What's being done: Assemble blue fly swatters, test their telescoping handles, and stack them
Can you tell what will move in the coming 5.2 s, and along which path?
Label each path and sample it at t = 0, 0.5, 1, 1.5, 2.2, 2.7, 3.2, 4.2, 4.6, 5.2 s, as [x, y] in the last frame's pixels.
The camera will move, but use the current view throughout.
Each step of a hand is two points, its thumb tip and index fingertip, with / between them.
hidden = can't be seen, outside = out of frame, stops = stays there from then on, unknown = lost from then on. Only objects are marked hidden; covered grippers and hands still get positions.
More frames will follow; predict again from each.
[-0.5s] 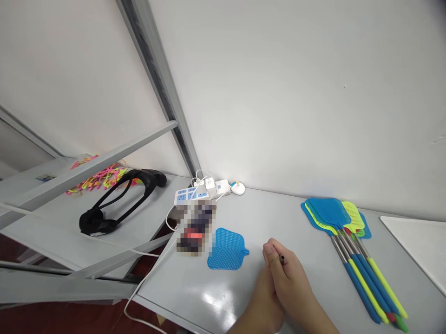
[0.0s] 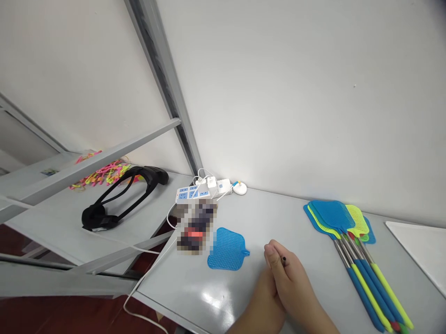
telescoping metal handle with blue grip: [284, 263] [277, 257] [199, 278] [201, 277] outside outside hidden hidden hidden outside
blue mesh fly swatter head: [227, 250] [227, 250] [228, 252] [246, 261] hidden hidden hidden hidden hidden hidden
left hand: [290, 268]/[296, 273] [287, 269]/[289, 256] [201, 281]/[211, 273] [203, 286]/[208, 278] outside unknown
right hand: [265, 247]/[277, 268] [264, 251]/[267, 263] [234, 262]/[245, 227] [247, 275]/[255, 250] unknown

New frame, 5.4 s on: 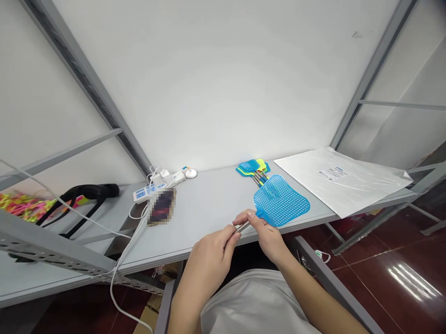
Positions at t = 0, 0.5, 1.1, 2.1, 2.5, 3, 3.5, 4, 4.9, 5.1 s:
telescoping metal handle with blue grip: [234, 232] [240, 226] [248, 221] [240, 213] [245, 215] [223, 226] [214, 221] [216, 215] [244, 209] [239, 197]
blue mesh fly swatter head: [281, 200] [324, 184] [345, 218] [365, 183] [375, 182] [371, 196] [385, 178] [393, 167] [346, 161] [324, 152]
left hand: [237, 235]/[238, 245] [224, 238]/[223, 250] [207, 225]/[181, 215] [161, 224]/[165, 246] [180, 219]/[191, 239] [206, 214]/[211, 240] [170, 215]/[176, 242] [173, 210]/[177, 237] [184, 213]/[183, 231] [183, 201]/[183, 217]
right hand: [249, 214]/[235, 225] [290, 189]/[279, 197] [248, 217]/[253, 223] [296, 189]/[304, 198] [279, 200]/[276, 205] [250, 218]/[247, 222] [283, 198]/[276, 202] [301, 188]/[294, 190] [319, 184]/[317, 188] [309, 176]/[307, 180]

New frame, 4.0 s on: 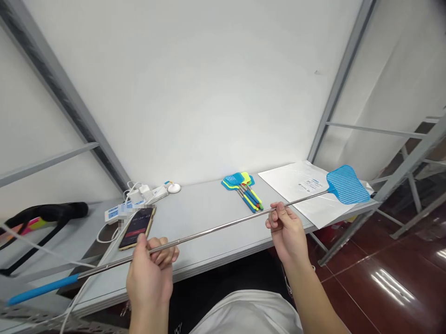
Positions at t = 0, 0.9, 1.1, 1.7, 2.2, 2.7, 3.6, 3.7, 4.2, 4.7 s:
telescoping metal handle with blue grip: [195, 236] [227, 226] [223, 214] [234, 191] [224, 193] [222, 204] [192, 204] [190, 204] [200, 200] [200, 200]
blue mesh fly swatter head: [347, 186] [316, 177] [298, 169] [279, 168] [265, 167] [268, 176] [244, 181] [243, 181] [253, 176] [244, 182]
left hand: [148, 233]/[152, 264] [164, 234]/[160, 255] [163, 221]/[162, 239] [150, 203]/[151, 210] [181, 194]/[186, 201] [177, 213]/[173, 220] [154, 216]/[146, 222] [153, 217]/[145, 222] [163, 212]/[157, 217] [173, 202]/[172, 209]
right hand: [278, 204]/[273, 206] [298, 198]/[296, 201] [288, 190]/[287, 194] [279, 182]/[279, 183] [242, 188]/[240, 191] [265, 177]/[257, 176] [248, 181]/[241, 182] [252, 180]/[247, 181] [248, 181]/[248, 181] [232, 187]/[230, 193]

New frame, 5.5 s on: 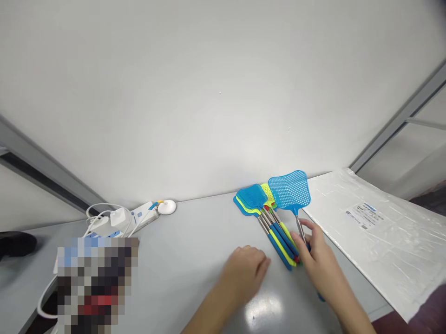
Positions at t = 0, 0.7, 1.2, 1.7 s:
telescoping metal handle with blue grip: [307, 249] [282, 230] [279, 231] hidden
blue mesh fly swatter head: [290, 190] [258, 196] [257, 196] [167, 267]
bunch of blue and yellow fly swatters: [268, 219] [268, 219] [262, 221] [168, 294]
left hand: [267, 261]/[263, 275] [248, 240]/[248, 257] [246, 241]/[248, 256] [227, 253]/[232, 247]
right hand: [291, 235]/[293, 225] [274, 215]/[277, 215] [262, 225]/[271, 218] unknown

